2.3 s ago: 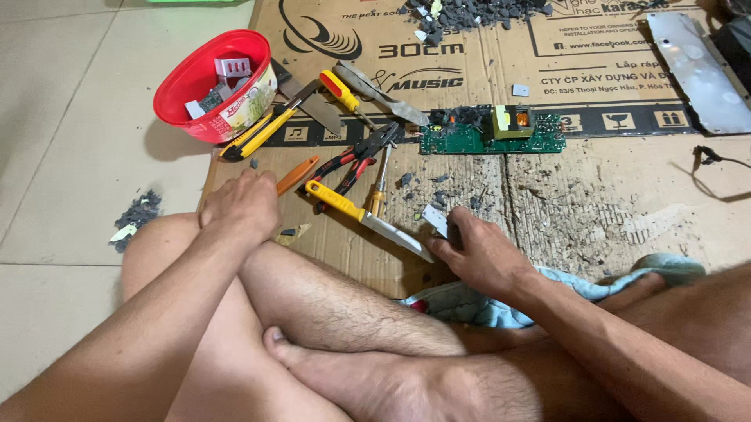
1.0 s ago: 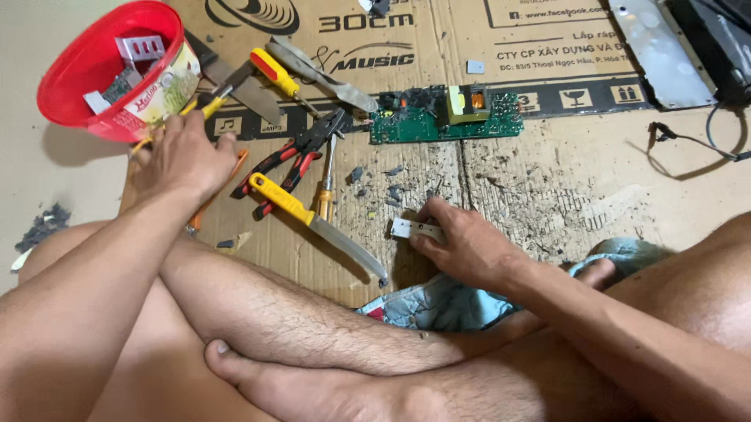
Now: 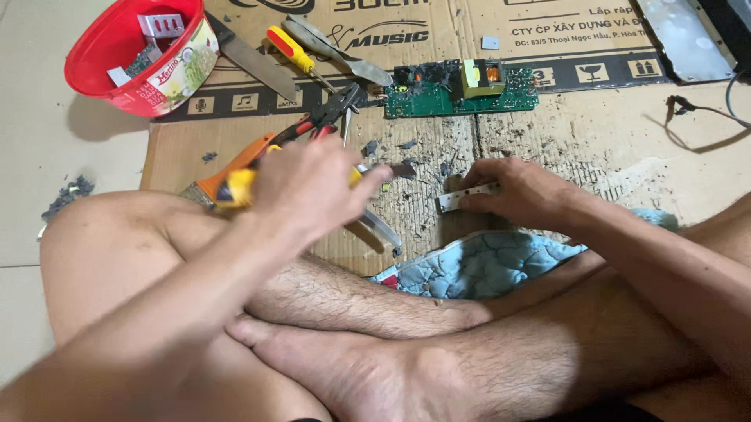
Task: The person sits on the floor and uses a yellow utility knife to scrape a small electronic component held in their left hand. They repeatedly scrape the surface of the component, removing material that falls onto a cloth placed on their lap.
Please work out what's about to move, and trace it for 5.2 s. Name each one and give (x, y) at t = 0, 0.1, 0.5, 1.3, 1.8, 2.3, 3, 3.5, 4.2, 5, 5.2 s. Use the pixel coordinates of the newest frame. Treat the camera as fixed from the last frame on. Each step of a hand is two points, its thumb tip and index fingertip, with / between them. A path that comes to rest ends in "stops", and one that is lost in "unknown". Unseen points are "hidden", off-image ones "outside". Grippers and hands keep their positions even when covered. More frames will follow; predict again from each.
yellow utility knife with black end: (307, 182) (325, 200) (341, 208) (342, 199) (404, 210) (352, 221) (347, 223) (337, 234) (386, 246) (340, 240) (348, 238)
left hand: (374, 179)/(354, 178) (402, 186)/(379, 186) (421, 199)/(396, 191) (422, 194)/(394, 198) (423, 203)/(400, 239) (412, 201)/(419, 200) (407, 198)/(415, 190) (419, 214)/(419, 219) (435, 207)/(432, 215) (422, 203)/(416, 212) (424, 204)/(423, 212)
right hand: (460, 201)/(464, 192) (459, 204)/(463, 189) (460, 206)/(471, 192) (456, 205)/(466, 192) (457, 203)/(476, 204) (460, 204)/(467, 217) (462, 203)/(470, 217) (463, 202)/(470, 220) (457, 202)/(471, 218) (459, 204)/(469, 214) (459, 201)/(471, 212)

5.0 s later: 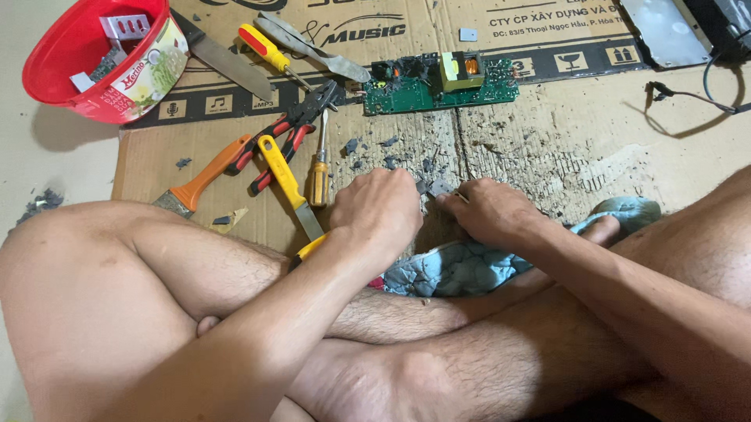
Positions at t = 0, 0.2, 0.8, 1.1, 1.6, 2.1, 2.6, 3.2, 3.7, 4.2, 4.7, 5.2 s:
yellow utility knife with black end: (323, 243) (332, 239) (355, 267) (320, 245) (327, 241) (371, 258) (331, 255) (321, 219) (319, 240) stops
left hand: (403, 201)/(399, 210) (406, 201)/(405, 209) (403, 184)/(402, 205) (405, 206)/(399, 213) (407, 196)/(405, 207) (414, 204)/(411, 231) (406, 199)/(407, 216) (402, 196)/(401, 204) (393, 205)/(397, 211) (400, 216)/(403, 219) (412, 183)/(402, 202) (415, 191)/(403, 206)

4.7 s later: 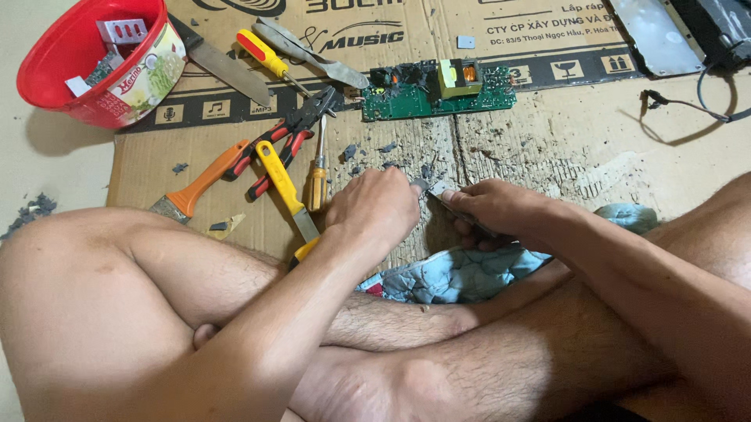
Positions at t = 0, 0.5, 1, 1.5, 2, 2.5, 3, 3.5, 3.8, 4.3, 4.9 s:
yellow utility knife with black end: (315, 246) (313, 247) (312, 251) (305, 252) (308, 256) (308, 256) (307, 256) (309, 256) (308, 257) (323, 240) (356, 245)
left hand: (410, 189)/(400, 208) (413, 196)/(401, 211) (412, 196)/(400, 210) (412, 198)/(399, 209) (411, 196)/(401, 211) (413, 197)/(399, 207) (411, 194)/(397, 208) (418, 202)/(404, 216) (415, 199)/(404, 211) (422, 195)/(409, 202) (417, 201)/(415, 212)

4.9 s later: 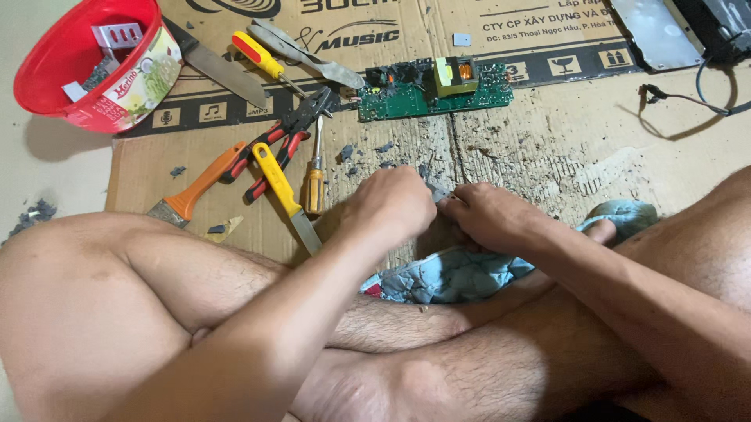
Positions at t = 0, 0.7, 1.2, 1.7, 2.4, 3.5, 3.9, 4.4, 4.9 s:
yellow utility knife with black end: (354, 246) (387, 250) (336, 248) (387, 269) hidden (392, 257) (360, 276) (414, 185) (428, 182)
small metal electronic component: (444, 197) (444, 193) (446, 194) (441, 195) (444, 193) (440, 194) (434, 178) (440, 181) (442, 185)
left hand: (415, 201)/(413, 212) (427, 206)/(425, 209) (411, 207)/(412, 196) (431, 200)/(426, 230) (420, 206)/(419, 212) (430, 202)/(433, 223) (413, 183)/(401, 195) (410, 195)/(396, 199) (406, 205)/(406, 211)
right hand: (440, 206)/(454, 219) (448, 199)/(455, 210) (445, 204)/(457, 209) (444, 202)/(454, 207) (444, 203)/(455, 207) (442, 203)/(455, 209) (447, 168)/(457, 182) (443, 191)/(448, 181) (444, 193)/(449, 183)

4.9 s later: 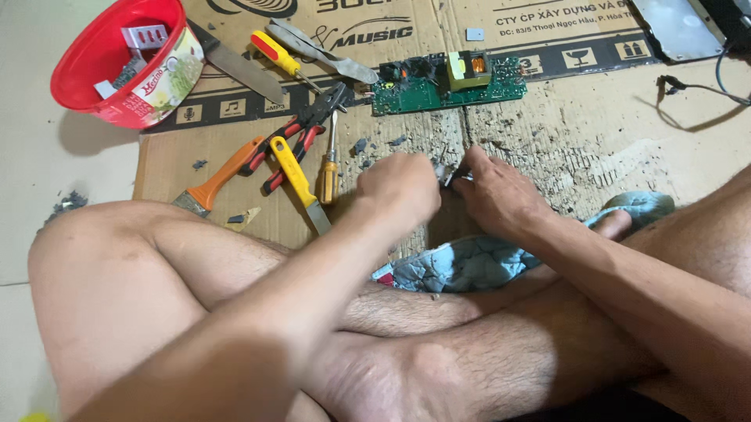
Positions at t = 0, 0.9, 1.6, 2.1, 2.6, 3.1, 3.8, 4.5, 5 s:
yellow utility knife with black end: (441, 172) (350, 200) (350, 200) (353, 201) (290, 143) (294, 159) stops
small metal electronic component: (455, 176) (473, 133) (452, 171) (450, 183) (445, 180) (444, 183) (442, 185) (452, 172) (462, 170)
knife with yellow handle: (311, 202) (311, 202) (319, 232) (255, 217) (282, 237) (233, 208) (270, 227) (311, 249) (388, 178)
left hand: (418, 194)/(419, 201) (325, 169)/(324, 163) (326, 177)/(321, 161) (356, 182)/(333, 173) (276, 117)/(245, 116) (317, 240)/(318, 244) (303, 249)/(281, 250) (306, 247)/(301, 256) (384, 193)/(383, 213)
right hand: (457, 183)/(462, 174) (492, 123)/(468, 127) (451, 144)/(438, 167) (447, 177)/(443, 177) (453, 191)/(449, 180) (438, 210)/(449, 178) (438, 205)/(448, 175) (450, 185)/(457, 165) (471, 179)/(480, 169)

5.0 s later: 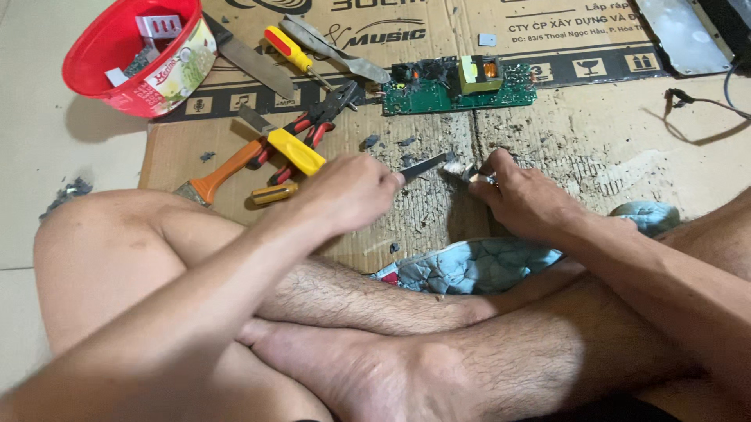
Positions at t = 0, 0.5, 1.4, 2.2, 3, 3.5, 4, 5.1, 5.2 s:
small metal electronic component: (468, 173) (474, 173) (472, 174) (472, 174) (472, 174) (471, 174) (473, 176) (460, 157) (460, 156)
knife with yellow handle: (397, 178) (423, 186) (404, 197) (403, 195) (387, 198) (387, 200) (441, 188) (420, 142) (428, 139)
left hand: (393, 192)/(390, 212) (427, 193)/(422, 197) (426, 206)/(419, 215) (415, 205)/(418, 210) (429, 190)/(420, 200) (426, 194)/(420, 203) (437, 184)/(431, 195) (412, 144)/(410, 164) (419, 142)/(412, 164)
right hand: (478, 182)/(486, 174) (474, 181)/(484, 171) (472, 185)/(484, 171) (471, 185)/(482, 171) (471, 187)/(484, 170) (469, 186)/(483, 170) (471, 187)/(483, 173) (447, 173)/(448, 171) (445, 177)/(450, 172)

